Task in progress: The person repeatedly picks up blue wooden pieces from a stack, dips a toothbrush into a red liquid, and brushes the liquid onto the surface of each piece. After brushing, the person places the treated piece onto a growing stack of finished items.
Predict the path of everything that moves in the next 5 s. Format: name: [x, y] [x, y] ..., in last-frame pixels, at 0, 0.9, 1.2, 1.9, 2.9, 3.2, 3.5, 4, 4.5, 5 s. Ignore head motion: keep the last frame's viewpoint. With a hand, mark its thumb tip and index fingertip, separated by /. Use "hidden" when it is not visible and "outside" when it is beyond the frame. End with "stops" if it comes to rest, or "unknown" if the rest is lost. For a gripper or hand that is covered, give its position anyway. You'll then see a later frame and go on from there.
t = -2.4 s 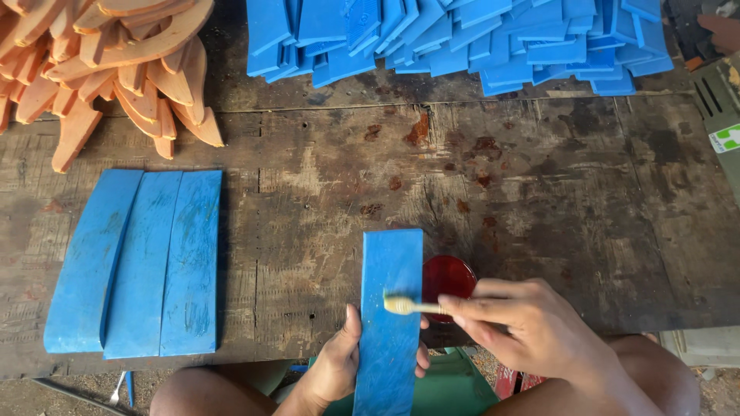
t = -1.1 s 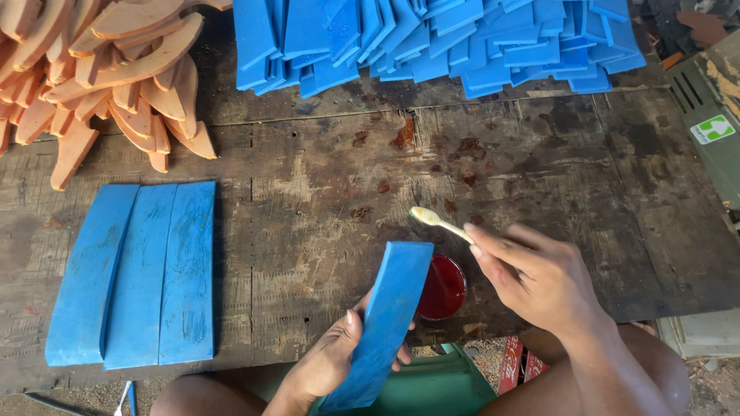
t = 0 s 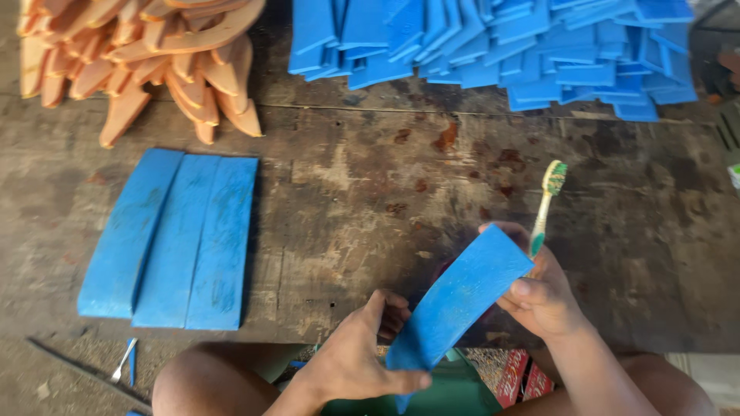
cream and green toothbrush: [542, 216] [507, 242] [351, 242] [313, 201] [299, 209] [301, 211] [292, 215] [284, 224] [279, 214] [337, 198]
blue rectangular strip: [456, 303] [278, 230] [268, 235] [277, 243] [261, 248] [262, 249] [257, 251] [255, 251] [256, 248] [247, 242]
left hand: [424, 384]/[401, 306] [293, 264]/[245, 250] [295, 272]/[230, 249] [288, 338]/[236, 266] [276, 329]/[206, 271] [276, 332]/[206, 270] [281, 339]/[217, 272] [285, 337]/[221, 270] [287, 338]/[223, 270] [258, 336]/[222, 304]
right hand: [512, 284]/[479, 230] [481, 283]/[467, 258] [332, 275]/[334, 256] [284, 231]/[302, 211] [269, 240]/[293, 221] [275, 244]/[287, 231] [273, 243]/[282, 235] [269, 254]/[281, 231] [262, 239]/[275, 221] [310, 218]/[322, 231]

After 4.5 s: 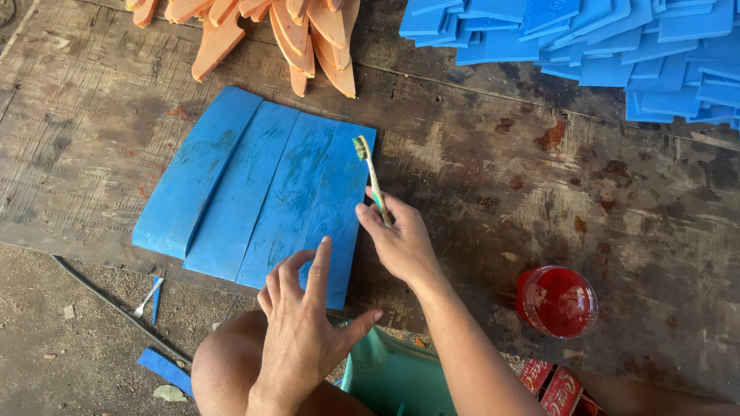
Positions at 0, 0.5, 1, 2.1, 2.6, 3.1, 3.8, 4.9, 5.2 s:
cream and green toothbrush: [375, 185] [460, 179] outside [637, 309] [615, 339] outside [569, 355] [564, 300] [590, 274]
blue rectangular strip: hidden hidden hidden [488, 241] [444, 248] [465, 236] [466, 244] [530, 287] [536, 293]
left hand: [377, 318]/[323, 234] [361, 312]/[330, 271] [401, 311]/[390, 308] [432, 232]/[522, 249] [407, 248]/[467, 241] [431, 239]/[486, 234] [429, 240]/[485, 244] [455, 266]/[512, 256] [459, 273]/[516, 260]
right hand: [357, 208]/[365, 192] [429, 196]/[430, 212] outside [650, 349]/[657, 329] [645, 377]/[634, 341] outside [596, 398]/[579, 379] [581, 324]/[575, 299] [596, 312]/[592, 287]

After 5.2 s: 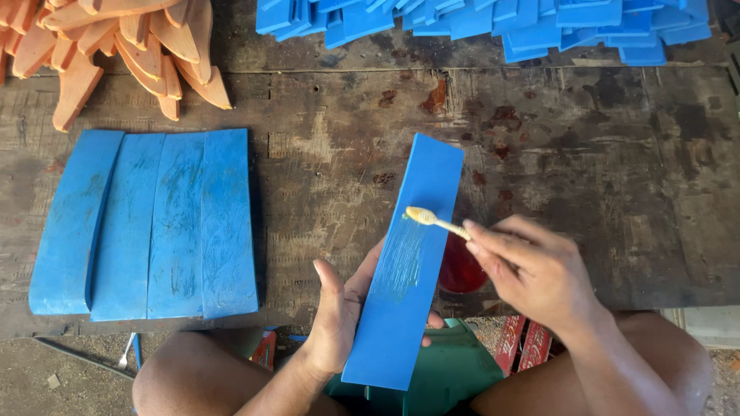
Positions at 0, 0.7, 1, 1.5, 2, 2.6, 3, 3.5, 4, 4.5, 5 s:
cream and green toothbrush: [456, 230] [450, 288] [441, 284] [424, 314] [426, 277] [438, 297] [447, 262] [443, 240] [444, 260] [495, 279] [515, 275]
blue rectangular strip: [405, 262] [395, 254] [390, 252] [388, 250] [391, 250] [370, 240] [376, 229] [401, 228] [397, 225] [380, 221] [384, 224]
left hand: [310, 265]/[395, 233] [298, 270]/[377, 228] [300, 270]/[377, 227] [299, 255]/[384, 228] [291, 258]/[394, 238] [267, 258]/[364, 222] [274, 245]/[370, 214] [309, 227]/[403, 209] [304, 224]/[396, 205] [287, 226]/[383, 202] [296, 230]/[383, 211]
right hand: [468, 265]/[457, 243] [473, 292]/[458, 276] [468, 294]/[456, 273] [453, 320]/[432, 302] [451, 300]/[428, 284] [461, 310]/[439, 292] [472, 285]/[450, 263] [472, 264]/[451, 239] [475, 268]/[444, 247] [519, 293]/[499, 264] [555, 315]/[540, 276]

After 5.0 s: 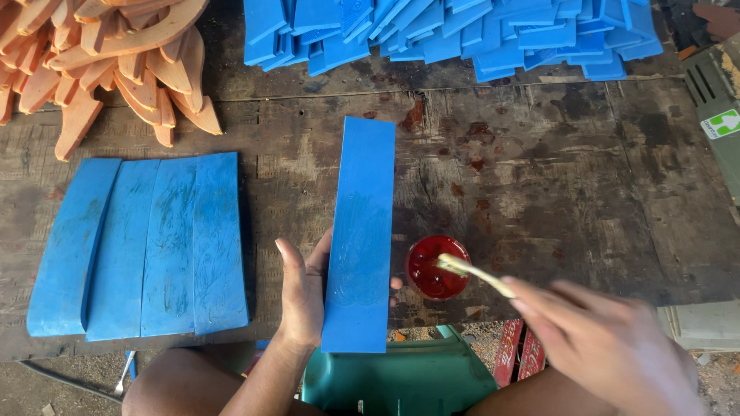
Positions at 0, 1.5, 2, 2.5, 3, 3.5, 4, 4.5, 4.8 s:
cream and green toothbrush: [488, 278] [456, 216] [477, 214] [498, 212] [466, 273] [472, 268] [451, 290] [484, 224] [445, 296]
blue rectangular strip: [361, 235] [397, 289] [408, 301] [420, 311] [403, 300] [391, 292] [396, 300] [392, 295] [402, 312]
left hand: [277, 243]/[361, 223] [317, 287]/[393, 239] [330, 312]/[407, 248] [344, 329]/[419, 265] [311, 317]/[396, 249] [301, 301]/[380, 243] [302, 297]/[388, 244] [296, 298]/[383, 242] [305, 297]/[395, 257]
right hand: [526, 315]/[511, 279] [468, 236]/[462, 213] [498, 234]/[491, 210] [518, 232]/[517, 211] [490, 279]/[478, 264] [487, 276]/[475, 256] [478, 296]/[462, 280] [507, 249]/[501, 224] [468, 306]/[450, 286]

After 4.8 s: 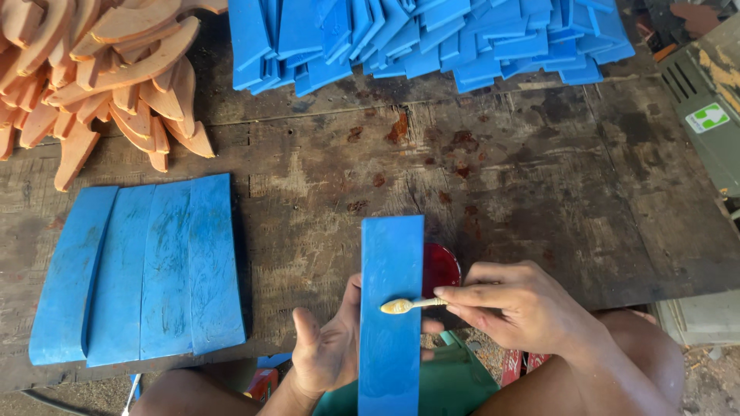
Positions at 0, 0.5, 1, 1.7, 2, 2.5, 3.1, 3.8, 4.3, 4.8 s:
cream and green toothbrush: [432, 303] [459, 234] [457, 244] [464, 237] [457, 262] [430, 311] [407, 291] [408, 280] [407, 311] [419, 329]
blue rectangular strip: [391, 321] [379, 330] [385, 333] [379, 330] [375, 330] [369, 320] [369, 314] [369, 318] [356, 314] [354, 314]
left hand: [294, 311]/[383, 267] [298, 313]/[387, 268] [310, 321]/[395, 272] [296, 316]/[389, 267] [289, 314]/[387, 268] [276, 296]/[365, 255] [285, 283]/[371, 248] [286, 292]/[371, 253] [267, 283]/[355, 245] [265, 279]/[353, 241]
right hand: [455, 312]/[436, 293] [481, 250]/[475, 229] [479, 260]/[464, 238] [486, 262]/[476, 236] [479, 275]/[465, 256] [454, 312]/[438, 297] [425, 309]/[410, 292] [425, 304]/[414, 291] [432, 317]/[417, 302] [438, 327]/[425, 317]

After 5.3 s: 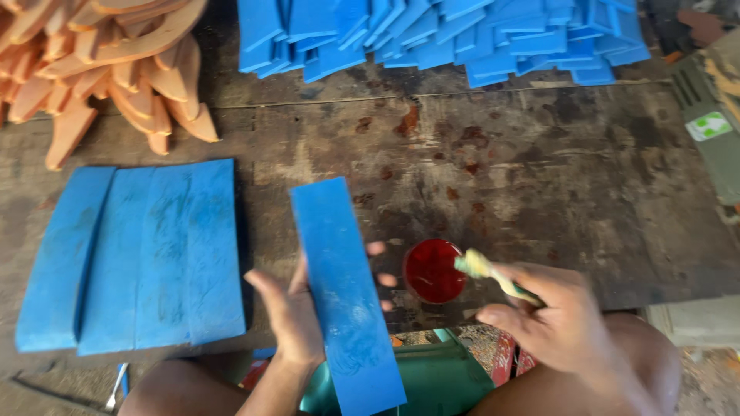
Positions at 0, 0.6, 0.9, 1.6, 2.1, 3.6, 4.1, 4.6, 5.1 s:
cream and green toothbrush: [506, 284] [519, 262] [494, 230] [465, 274] [457, 282] [423, 279] [405, 305] [442, 247] [450, 240]
blue rectangular strip: [347, 298] [337, 323] [441, 343] [350, 313] [353, 322] [374, 311] [377, 322] [389, 327] [387, 318]
left hand: [243, 273]/[345, 227] [283, 282]/[349, 256] [344, 284]/[414, 318] [304, 259]/[362, 246] [314, 265]/[373, 260] [323, 261]/[377, 247] [311, 276]/[387, 252] [328, 301]/[392, 255] [320, 298]/[374, 247]
right hand: [473, 313]/[464, 267] [505, 299]/[494, 288] [485, 263]/[469, 258] [486, 301]/[472, 272] [480, 309]/[463, 272] [448, 287]/[434, 268] [431, 310]/[414, 295] [463, 265]/[456, 242] [459, 266]/[458, 242]

